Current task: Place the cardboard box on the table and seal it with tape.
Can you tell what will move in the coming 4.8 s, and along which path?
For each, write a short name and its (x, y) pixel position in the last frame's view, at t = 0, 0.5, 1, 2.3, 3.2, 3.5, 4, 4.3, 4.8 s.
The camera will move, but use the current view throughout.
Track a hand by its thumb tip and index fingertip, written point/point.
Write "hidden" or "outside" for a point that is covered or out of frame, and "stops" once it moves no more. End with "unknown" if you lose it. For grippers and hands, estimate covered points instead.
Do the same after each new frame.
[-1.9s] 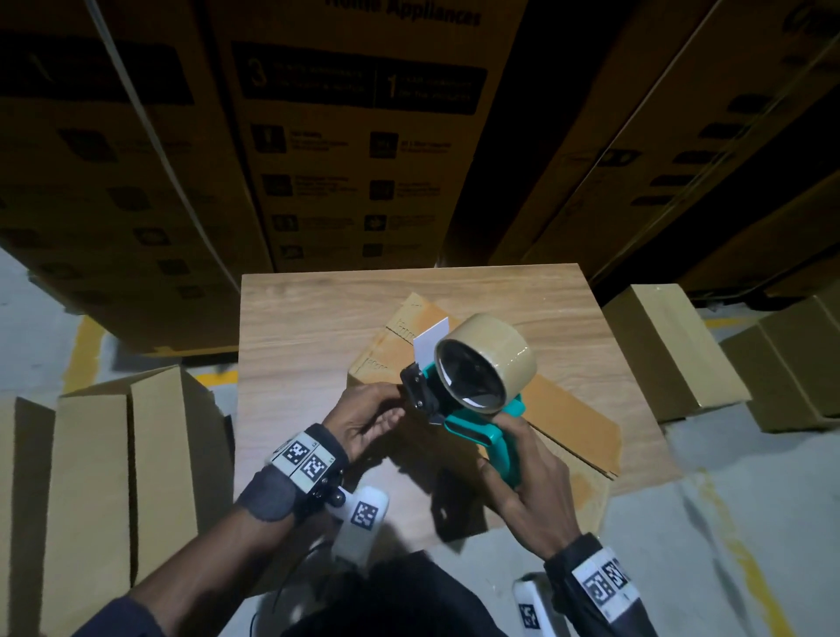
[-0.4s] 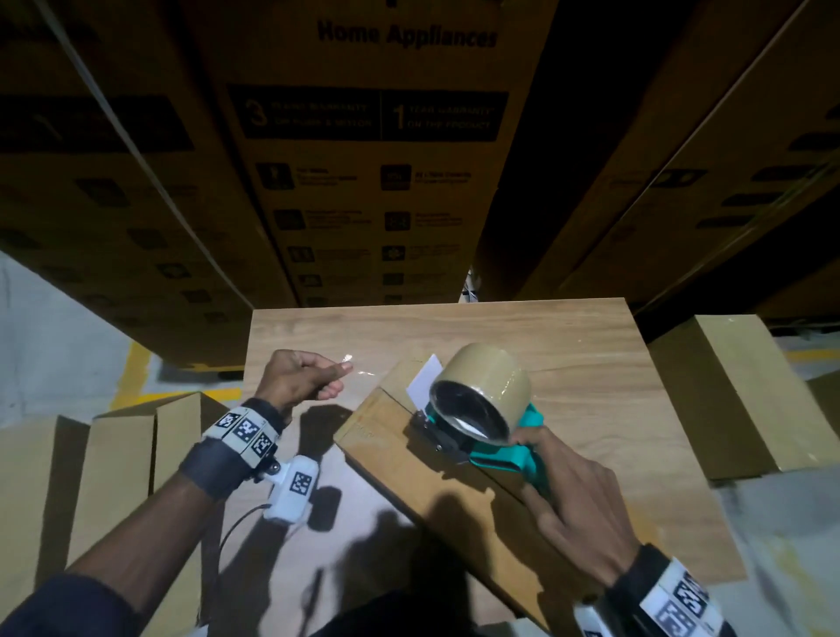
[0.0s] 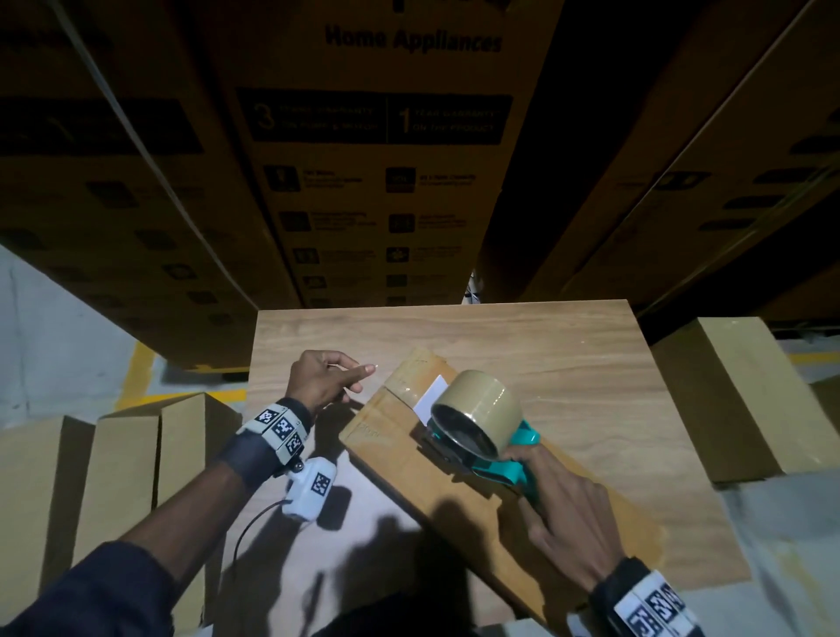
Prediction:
long brown cardboard box: (491, 478) (491, 478) (491, 478) (491, 478) (488, 479) (489, 479) (488, 475) (483, 474) (467, 461)
teal tape dispenser with tape roll: (474, 429) (468, 427) (466, 421) (458, 422) (506, 447) (564, 488) (549, 491) (549, 495) (531, 480)
left hand: (370, 370)/(358, 375) (374, 370)/(367, 375) (370, 369)/(365, 375) (404, 418)/(391, 373) (391, 416)/(404, 378) (390, 417)/(405, 380) (391, 419)/(407, 382) (443, 482)/(448, 418) (440, 540)/(465, 433)
right hand: (526, 523)/(505, 465) (521, 515)/(497, 460) (519, 511)/(494, 454) (513, 502)/(489, 453) (555, 527)/(539, 478) (602, 571)/(600, 524) (598, 578)/(587, 526) (599, 580)/(588, 530) (578, 568)/(565, 518)

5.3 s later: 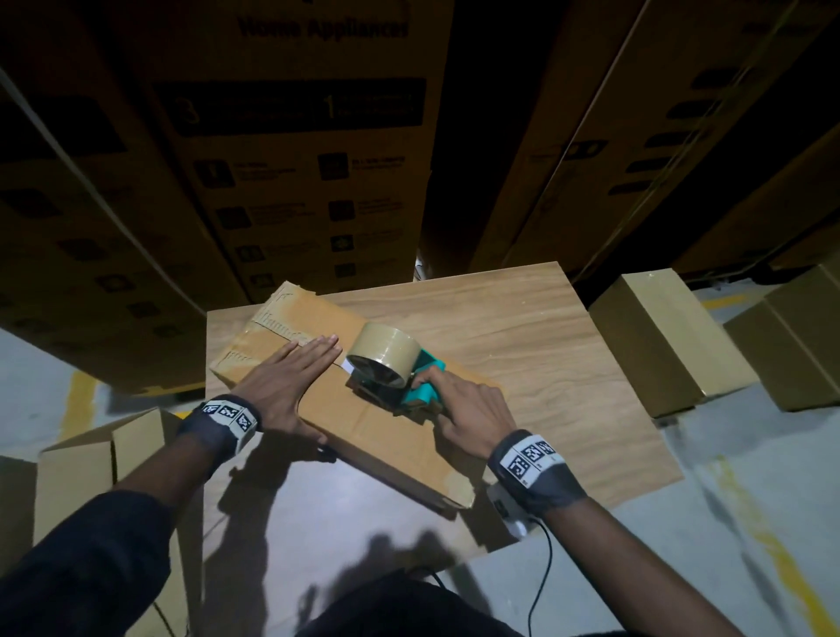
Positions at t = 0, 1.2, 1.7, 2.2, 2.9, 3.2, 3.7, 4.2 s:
long brown cardboard box: (352, 386) (344, 385) (344, 387) (347, 384) (348, 377) (353, 378) (357, 377) (320, 340)
teal tape dispenser with tape roll: (387, 366) (504, 407) (483, 419) (486, 420) (516, 434) (563, 461) (533, 457) (440, 446)
left hand: (329, 442)/(335, 345) (328, 439)/(331, 342) (329, 442)/(333, 344) (439, 505)/(447, 400) (452, 511)/(453, 399) (453, 509)/(452, 399) (480, 510)/(466, 405) (399, 456)/(413, 396)
right hand: (444, 423)/(419, 386) (554, 472)/(537, 424) (537, 480)/(521, 438) (536, 479)/(521, 439) (567, 502)/(552, 456) (613, 535)/(600, 486) (575, 517)/(563, 478) (470, 526)/(460, 480)

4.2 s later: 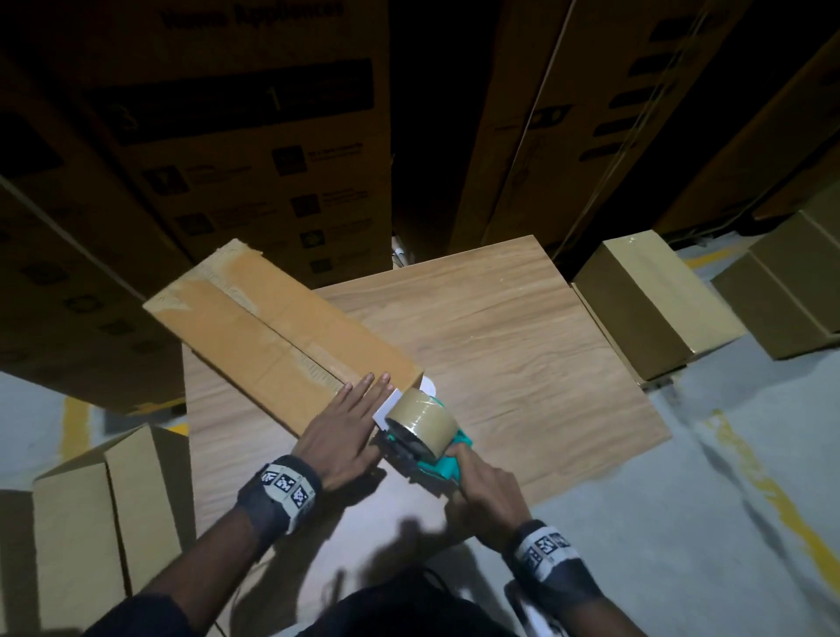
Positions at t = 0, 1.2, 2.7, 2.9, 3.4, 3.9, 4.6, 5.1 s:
long brown cardboard box: (286, 339) (279, 339) (385, 328) (384, 328) (386, 327) (385, 328) (393, 327) (428, 331)
teal tape dispenser with tape roll: (421, 432) (416, 451) (523, 432) (518, 436) (518, 436) (518, 436) (526, 421) (514, 354)
left hand: (380, 446)/(390, 385) (372, 445)/(381, 385) (365, 463)/(394, 414) (376, 454)/(379, 401) (374, 463)/(372, 395) (361, 465)/(370, 394) (372, 452)/(375, 391) (388, 402)/(390, 365)
right hand: (458, 507)/(444, 464) (442, 501)/(441, 472) (493, 433)/(530, 452) (445, 431)/(493, 404) (375, 456)/(412, 406) (400, 462)/(433, 408) (507, 440)/(520, 428) (512, 411)/(519, 379)

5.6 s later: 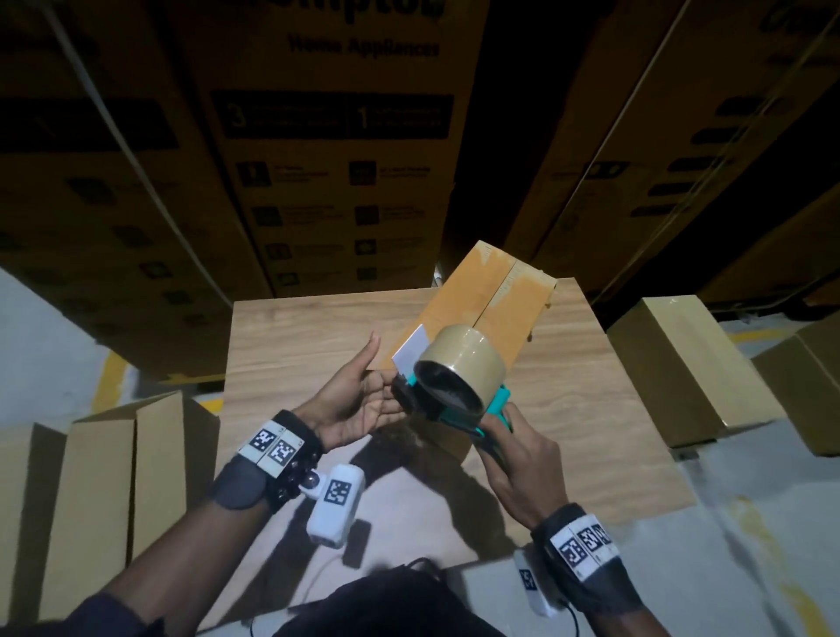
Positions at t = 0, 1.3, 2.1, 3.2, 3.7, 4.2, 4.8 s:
teal tape dispenser with tape roll: (455, 387) (483, 426) (473, 435) (466, 411) (462, 441) stops
left hand: (379, 338)/(421, 384) (333, 381)/(334, 376) (344, 379)/(344, 380) (355, 391)/(358, 391) (357, 395)/(358, 393) (349, 444)/(342, 430) (372, 430)/(362, 384)
right hand: (476, 449)/(474, 421) (516, 486)/(506, 455) (503, 496)/(493, 460) (501, 479)/(489, 443) (503, 514)/(480, 467) (505, 512)/(484, 469) (505, 510)/(488, 470)

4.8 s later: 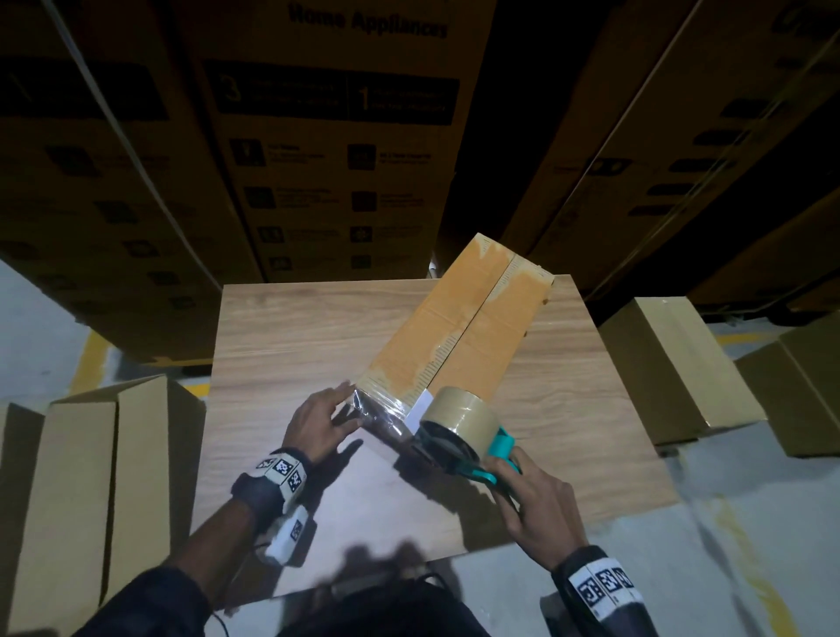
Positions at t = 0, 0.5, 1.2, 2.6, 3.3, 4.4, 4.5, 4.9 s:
long brown cardboard box: (457, 335) (457, 335) (457, 335) (457, 335) (457, 335) (457, 335) (457, 335) (462, 316)
teal tape dispenser with tape roll: (458, 435) (456, 436) (502, 469) (553, 521) (461, 504) (554, 459) stops
left hand: (363, 422)/(354, 375) (396, 437)/(406, 400) (382, 415)/(404, 404) (434, 456)/(469, 432) (424, 460)/(461, 439) (396, 353)/(395, 328) (407, 356)/(402, 336) (373, 378)/(385, 374)
right hand: (496, 506)/(480, 466) (494, 506)/(480, 466) (549, 551)/(529, 502) (607, 599)/(583, 557) (509, 569)/(491, 529) (529, 443)/(535, 429) (515, 426)/(515, 417) (490, 432)/(483, 412)

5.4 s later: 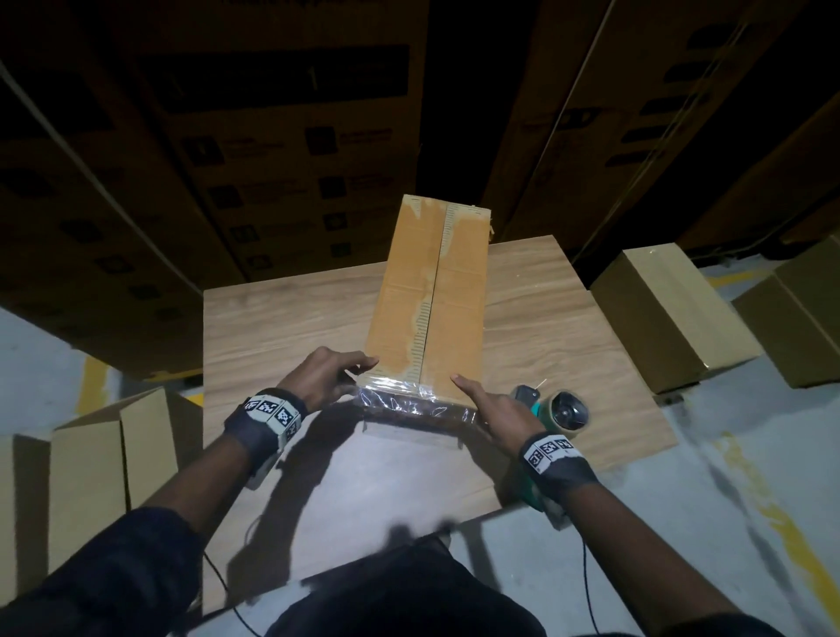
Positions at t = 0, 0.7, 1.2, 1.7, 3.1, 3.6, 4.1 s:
long brown cardboard box: (432, 297) (445, 291) (440, 294) (437, 298) (425, 268) (421, 286) (427, 280)
left hand: (351, 392)/(372, 363) (357, 394)/(367, 371) (378, 397)/(373, 369) (370, 410)/(377, 379) (410, 406)/(403, 395) (419, 403)/(411, 390) (364, 388)/(349, 379)
right hand: (481, 423)/(456, 373) (472, 423)/(459, 375) (457, 410)/(458, 375) (460, 428)/(465, 383) (416, 405)/(425, 391) (422, 408)/(430, 387) (451, 414)/(457, 381)

